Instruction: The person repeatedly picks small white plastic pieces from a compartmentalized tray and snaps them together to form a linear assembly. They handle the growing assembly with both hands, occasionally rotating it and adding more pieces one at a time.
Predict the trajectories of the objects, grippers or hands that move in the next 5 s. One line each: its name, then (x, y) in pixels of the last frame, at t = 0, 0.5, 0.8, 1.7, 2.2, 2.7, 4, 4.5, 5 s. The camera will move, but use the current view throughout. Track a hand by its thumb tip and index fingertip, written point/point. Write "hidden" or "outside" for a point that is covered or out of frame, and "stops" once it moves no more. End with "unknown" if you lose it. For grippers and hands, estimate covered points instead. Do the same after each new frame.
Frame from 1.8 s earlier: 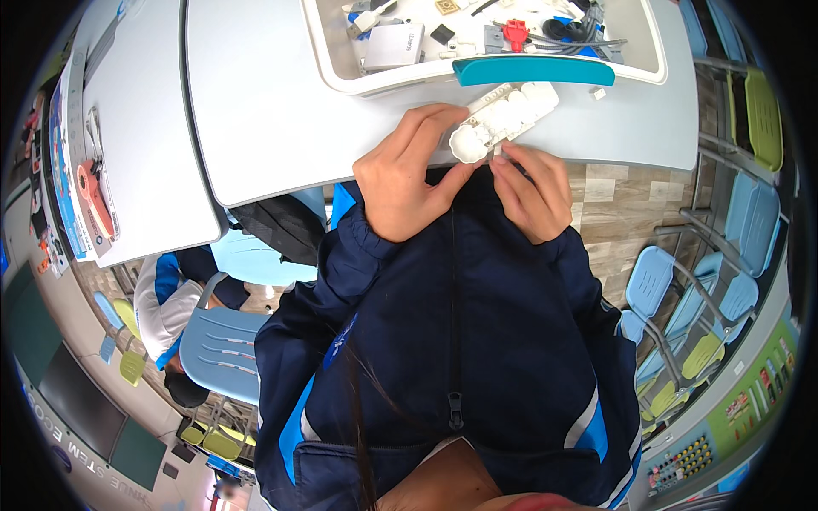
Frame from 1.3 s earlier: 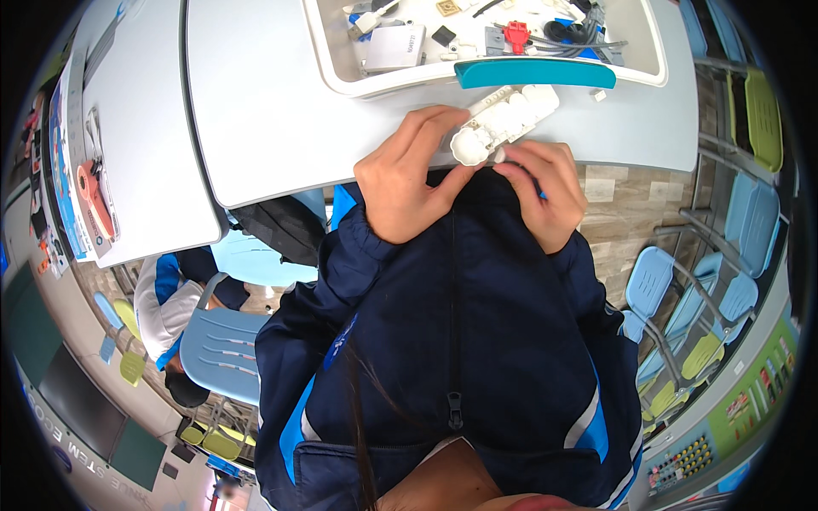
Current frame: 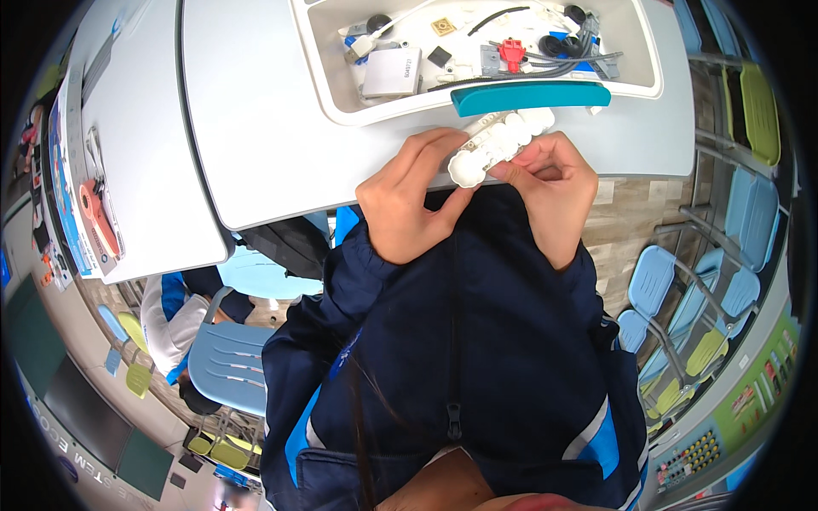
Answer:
white brick assembly: (500, 146) (499, 145) (496, 142) (491, 148) (497, 150) (497, 150) (491, 162) (492, 166) (488, 174)
small white brick: (594, 110) (594, 110) (594, 110) (580, 117) (571, 121) (557, 156) hidden hidden hidden
small white brick: hidden hidden hidden hidden hidden hidden (564, 32) (592, 62) (538, 144)
left hand: (473, 180)/(463, 135) (477, 180)/(467, 131) (476, 175)/(463, 130) (487, 168)/(460, 130) (491, 180)/(465, 134) (486, 175)/(465, 132) (466, 188)/(444, 130) (469, 186)/(450, 133) (459, 190)/(436, 143)
right hand: (494, 165)/(516, 159) (504, 165)/(518, 158) (500, 166)/(515, 156) (577, 129)/(591, 113) (571, 133)/(574, 113) (554, 161)/(557, 145) (598, 58)/(575, 29) (603, 83)/(600, 59) (551, 147)/(542, 134)

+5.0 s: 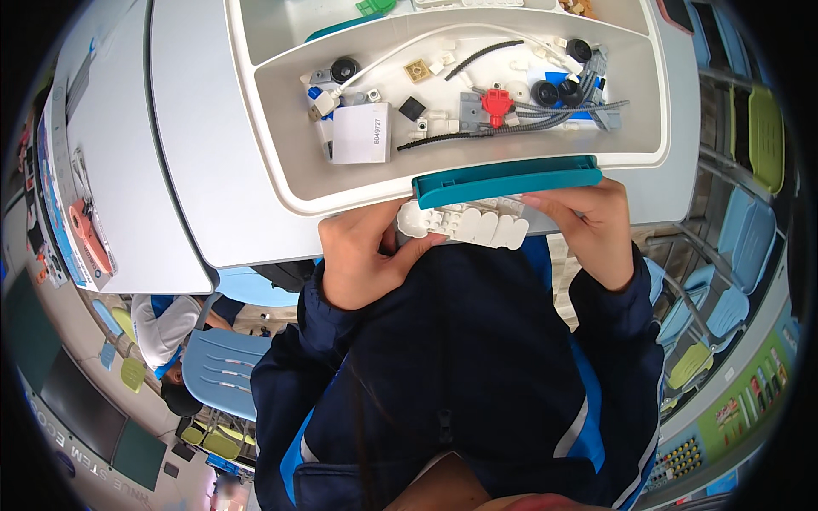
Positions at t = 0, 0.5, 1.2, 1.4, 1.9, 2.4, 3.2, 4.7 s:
white brick assembly: (463, 224) (465, 223) (465, 223) (462, 223) (456, 236) (457, 244) (460, 235) (454, 213)
small white brick: (518, 198) (505, 206) (502, 204) hidden hidden hidden hidden hidden
small white brick: hidden hidden hidden hidden hidden (573, 83) hidden (469, 220)
left hand: (433, 238)/(410, 191) (436, 238)/(413, 193) (437, 236)/(411, 188) (435, 241)/(408, 190) (439, 256)/(412, 210) (432, 257)/(414, 214) (437, 251)/(415, 206) (443, 239)/(430, 177)
right hand: (531, 201)/(523, 188) (518, 203)/(508, 190) (515, 202)/(513, 192) (529, 211)/(527, 197) (625, 106)/(612, 94) (611, 91)/(593, 78) (583, 129)/(552, 109) (484, 221)/(470, 208)

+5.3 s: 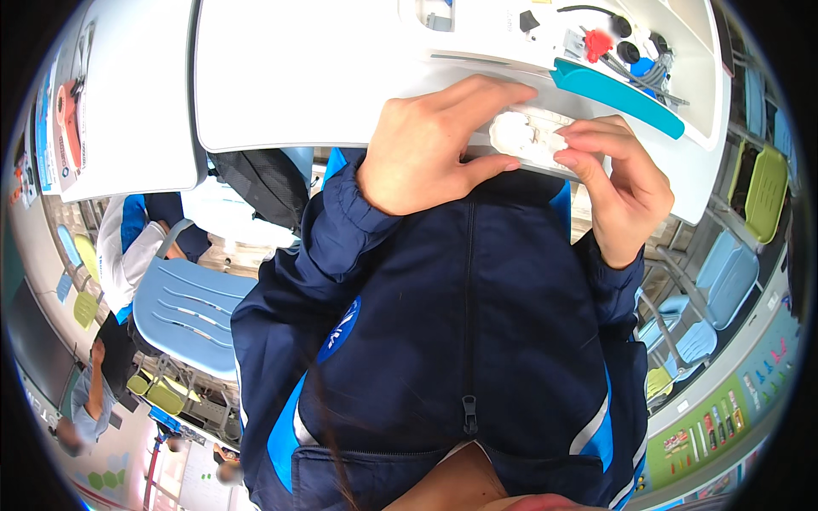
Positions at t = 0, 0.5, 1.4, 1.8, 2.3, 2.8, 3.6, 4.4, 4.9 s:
small white brick: (559, 143) (570, 148) (537, 137) hidden hidden hidden hidden hidden hidden
small white brick: hidden hidden hidden hidden hidden hidden (577, 163) (543, 143) hidden
left hand: (509, 163)/(533, 95) (507, 161)/(533, 95) (514, 161)/(532, 101) (518, 161)/(528, 107) (509, 162)/(522, 106) (501, 171)/(516, 109) (509, 164)/(527, 106) (514, 164)/(532, 106) (507, 164)/(522, 105)
right hand: (560, 151)/(569, 135) (566, 168)/(571, 151) (560, 150)/(556, 124) (565, 148)/(557, 129) (574, 170)/(575, 145) (661, 51)/(649, 33) (584, 183)/(587, 153) (554, 160)/(549, 133) (599, 176)/(605, 128)

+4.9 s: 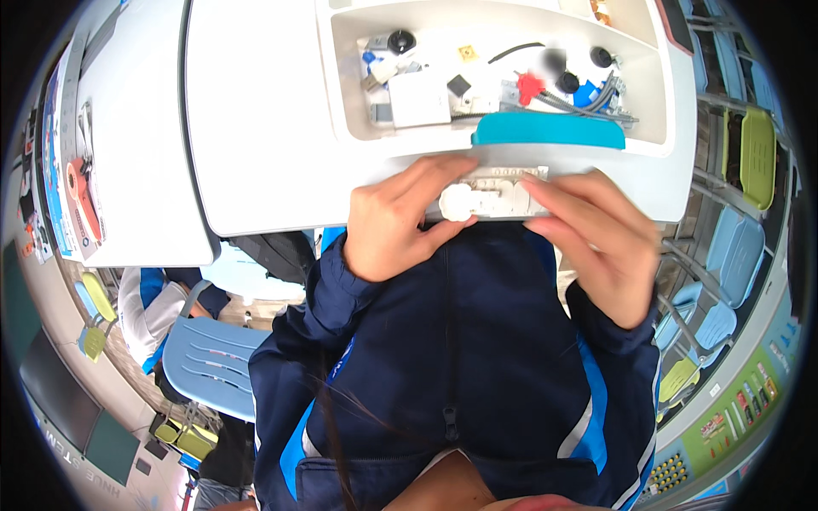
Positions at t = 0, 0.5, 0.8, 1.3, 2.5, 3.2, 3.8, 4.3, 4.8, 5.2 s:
small white brick: hidden hidden hidden (575, 69) (492, 203) hidden hidden hidden hidden hidden
small white brick: hidden hidden hidden hidden hidden hidden hidden hidden (613, 194) (511, 192)
right hand: (542, 221)/(538, 178) (561, 70)/(559, 60) (552, 77)/(547, 63) (592, 76)/(576, 61) (504, 212)/(495, 201) (511, 212)/(500, 196) (582, 63)/(571, 50) (495, 99)/(480, 93) (620, 205)/(615, 181) (520, 214)/(513, 198)

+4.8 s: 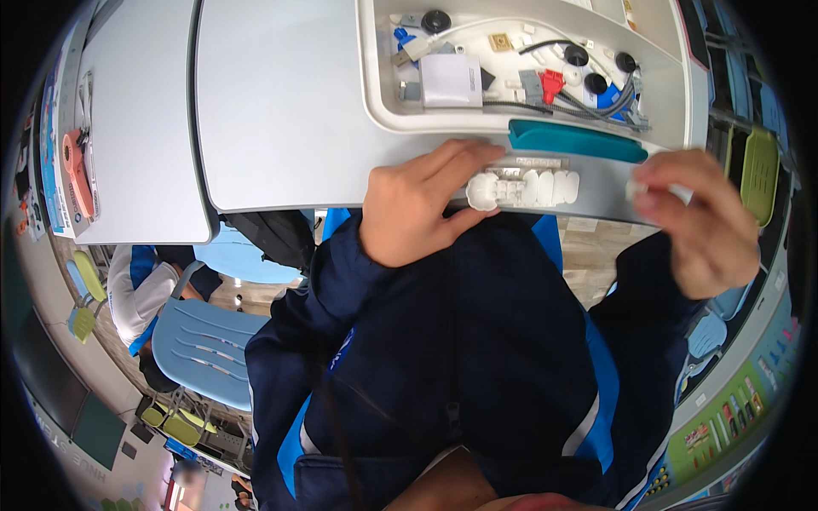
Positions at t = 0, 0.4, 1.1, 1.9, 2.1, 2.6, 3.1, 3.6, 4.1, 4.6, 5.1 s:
white brick assembly: (523, 187) (509, 182) (506, 178) (493, 185) (493, 186) (521, 191) (521, 199) (508, 192) (502, 198) (506, 197) (498, 207)
small white brick: (634, 190) (527, 183) (513, 188) hidden hidden hidden hidden hidden hidden hidden hidden
small white brick: hidden hidden hidden hidden hidden hidden hidden (628, 227) (512, 177) (509, 177) (499, 187)
left hand: (488, 208)/(496, 154) (489, 203)/(495, 151) (487, 203)/(495, 153) (488, 207)/(491, 150) (489, 208)/(493, 152) (485, 222)/(487, 160) (473, 222)/(483, 168) (464, 212)/(471, 151) (455, 198)/(479, 135) (457, 197)/(486, 136) (447, 206)/(456, 162)
right hand: (640, 202)/(637, 178) (534, 206)/(530, 189) (522, 200)/(515, 189) (509, 196)/(510, 176) (507, 200)/(510, 175) (566, 88)/(528, 60) (478, 80)/(462, 63) (629, 234)/(629, 217) (525, 183)/(519, 166) (520, 184)/(512, 168) (514, 188)/(497, 175)

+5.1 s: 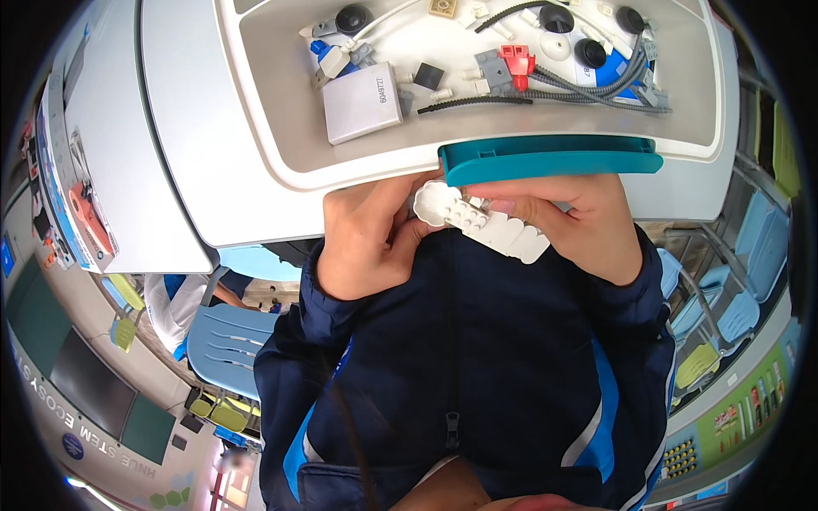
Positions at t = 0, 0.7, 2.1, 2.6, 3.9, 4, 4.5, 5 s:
white brick assembly: (482, 221) (486, 219) (484, 166) (486, 168) (487, 189) (489, 185) (480, 164) (479, 166)
small white brick: hidden hidden hidden hidden (606, 73) (666, 178) (556, 193) (546, 185)
left hand: (431, 217)/(432, 171) (435, 219)/(427, 171) (449, 200)/(436, 134) (455, 207)/(442, 143) (450, 215)/(443, 146) (450, 213)/(444, 144) (442, 195)/(435, 135) (449, 198)/(436, 137)
right hand: (497, 200)/(472, 189) (502, 204)/(492, 188) (552, 192)/(551, 184) (559, 199)/(551, 186) (632, 104)/(615, 61) (670, 196)/(665, 154) (565, 205)/(568, 185) (554, 194)/(553, 184)

